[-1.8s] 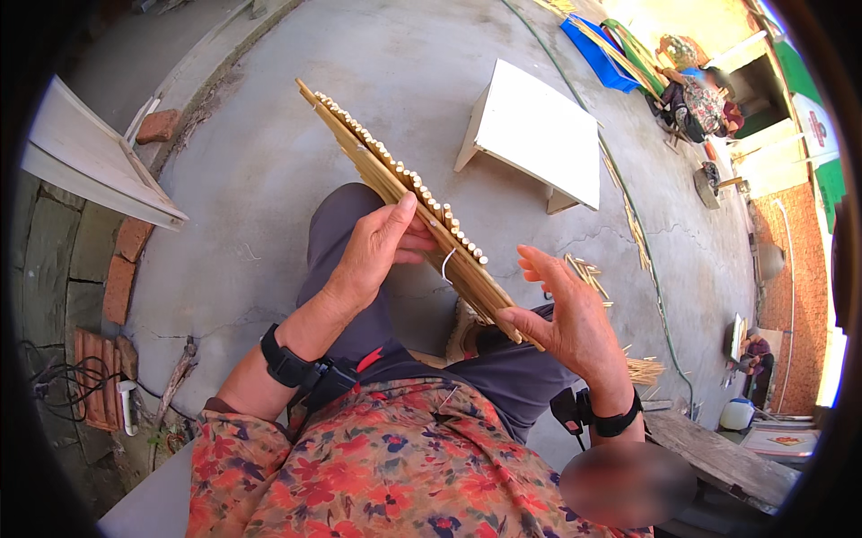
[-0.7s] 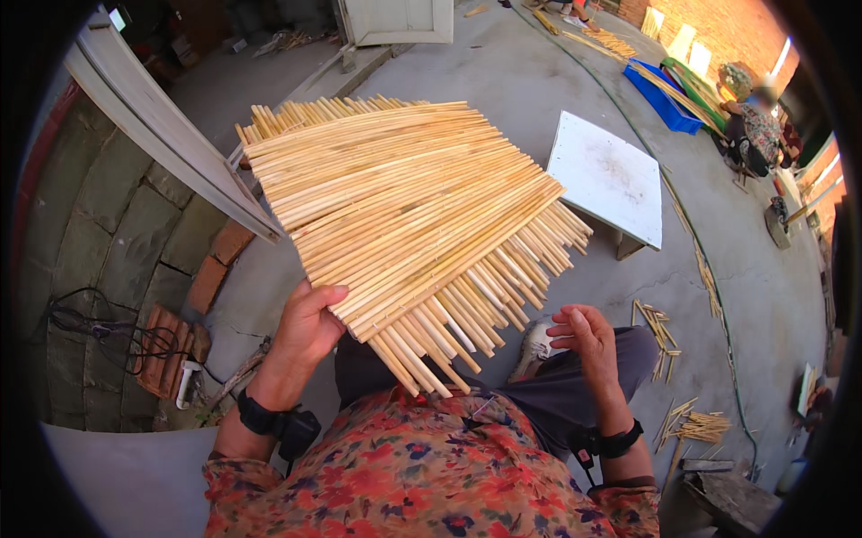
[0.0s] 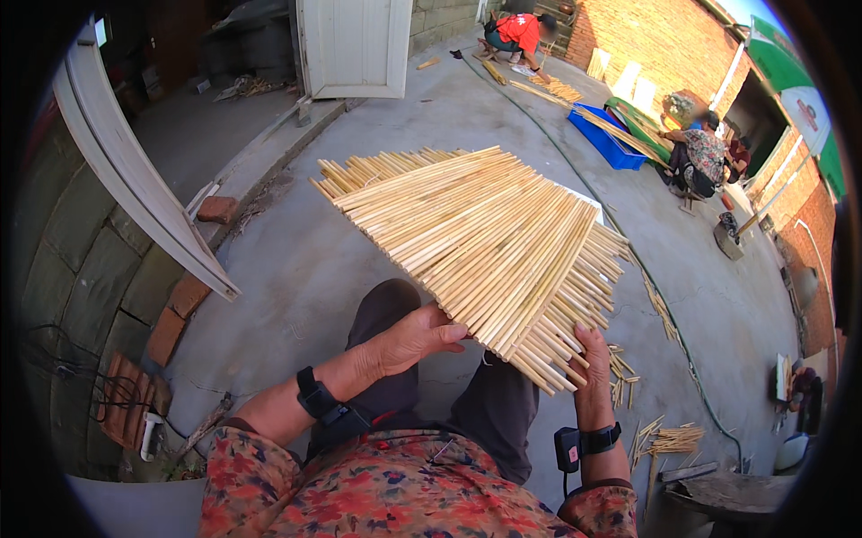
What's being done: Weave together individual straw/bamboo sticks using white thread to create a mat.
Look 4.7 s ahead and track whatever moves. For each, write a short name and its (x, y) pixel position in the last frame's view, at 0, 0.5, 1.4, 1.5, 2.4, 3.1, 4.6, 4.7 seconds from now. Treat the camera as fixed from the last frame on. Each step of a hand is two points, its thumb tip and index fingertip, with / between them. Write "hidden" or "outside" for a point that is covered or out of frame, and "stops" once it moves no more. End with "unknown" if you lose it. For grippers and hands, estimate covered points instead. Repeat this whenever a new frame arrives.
woven straw stick mat: (482, 249) (493, 301) (491, 277) stops
ball of white thread: hidden hidden (299, 405) (299, 405) (311, 413) (338, 342) (325, 393) (311, 387)
sewing needle: (440, 451) (440, 451) (440, 451) (440, 451) hidden hidden (391, 276) (393, 278)
strand of white thread: hidden hidden hidden hidden hidden (351, 341) (360, 356) (354, 353)
left hand: (462, 323)/(476, 306) (433, 332)/(444, 333) (290, 417)/(289, 414) (292, 417)/(290, 411) (311, 416)/(305, 409) (344, 352)/(344, 313) (322, 378)/(329, 376) (317, 379)/(324, 376)
right hand: (576, 321)/(573, 303) (582, 356)/(573, 357) (505, 442)/(501, 432) (475, 448)/(468, 435) (517, 440)/(511, 434) (402, 362)/(403, 355) (401, 283)/(401, 288) (402, 285)/(403, 290)

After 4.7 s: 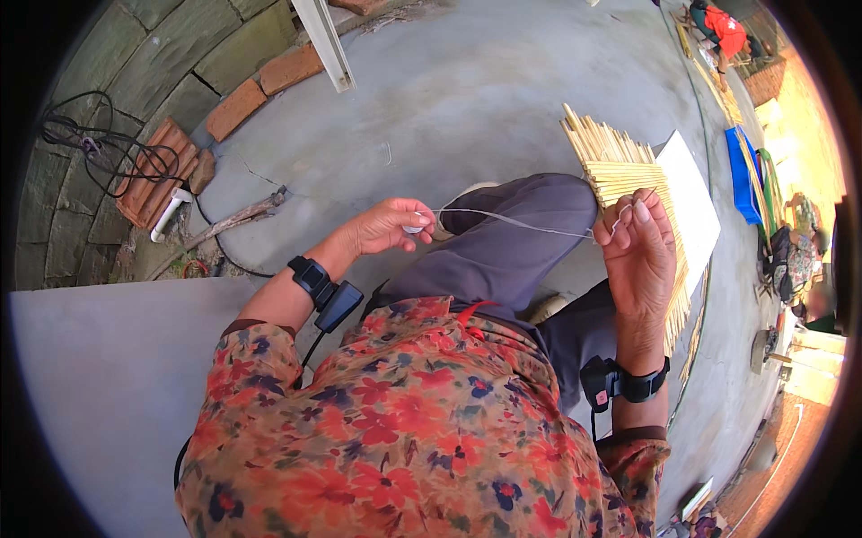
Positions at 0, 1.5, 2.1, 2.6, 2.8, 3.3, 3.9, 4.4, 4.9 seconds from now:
strand of white thread: (515, 222) (586, 248) (631, 302) (635, 310) (625, 296) (605, 291) (650, 317) (654, 329) (701, 314)
left hand: (429, 219)/(434, 219) (454, 174)/(459, 171) (632, 278)/(653, 258) (633, 303)/(635, 297) (615, 286)/(609, 288) (623, 254)/(613, 272) (640, 311)/(645, 312) (645, 323)/(658, 318) (681, 417)/(692, 418)
right hand: (644, 203)/(641, 208) (711, 254)/(709, 250) (668, 292)/(667, 287) (657, 297)/(654, 293) (655, 296)/(653, 293) (611, 302)/(607, 300) (656, 331)/(664, 323) (658, 337)/(674, 328) (681, 364)/(690, 357)

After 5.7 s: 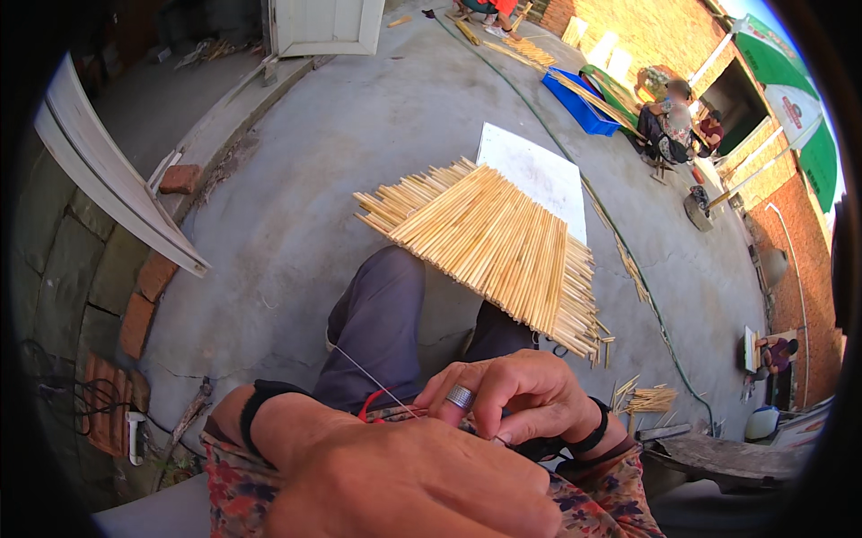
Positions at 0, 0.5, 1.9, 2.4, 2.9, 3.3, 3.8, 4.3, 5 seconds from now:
strand of white thread: (377, 382) (343, 381) (470, 286) (473, 301) (497, 299) (441, 348) (438, 350) (435, 356) (451, 369)
left hand: outside outside (450, 283)/(459, 282) (473, 303)/(479, 301) (485, 297)/(493, 296) (482, 302)/(492, 297) (482, 299)/(495, 289) (475, 303)/(484, 300) (487, 297)/(496, 295)
right hand: (494, 441)/(492, 431) (480, 436)/(475, 425) (473, 289)/(473, 249) (484, 304)/(471, 276) (524, 267)/(513, 268) (492, 299)/(471, 272) (499, 277)/(494, 280) (486, 302)/(462, 278) (501, 286)/(501, 285)

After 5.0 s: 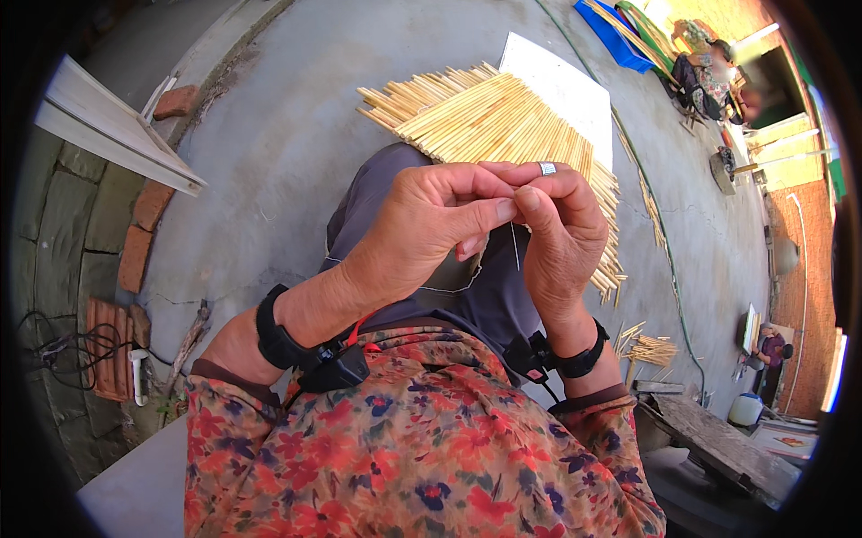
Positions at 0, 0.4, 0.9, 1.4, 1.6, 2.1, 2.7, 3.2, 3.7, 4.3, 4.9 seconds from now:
sewing needle: (515, 245) (476, 241) (499, 249) (475, 240) (451, 226) (442, 217) (432, 207) (437, 230) stops
strand of white thread: (458, 288) (456, 259) (479, 273) (452, 272) (434, 268) (397, 261) (397, 250) (396, 261) (425, 209) (433, 209) (432, 212)
left hand: (510, 200)/(520, 200) (469, 208)/(475, 209) (490, 218)/(498, 220) (454, 226)/(463, 223) (429, 218)/(440, 212) (387, 207)/(388, 201) (392, 210)/(398, 206) (397, 201)/(406, 199) (407, 214)/(411, 212) (415, 216)/(414, 217) (416, 220)/(415, 221)
right hand: (527, 188)/(527, 187) (552, 277)/(542, 290) (530, 309)/(543, 282) (469, 246)/(462, 237) (440, 231)/(434, 225) (416, 219)/(411, 217) (430, 204)/(428, 205) (432, 235)/(432, 228) (435, 226)/(433, 221) stops

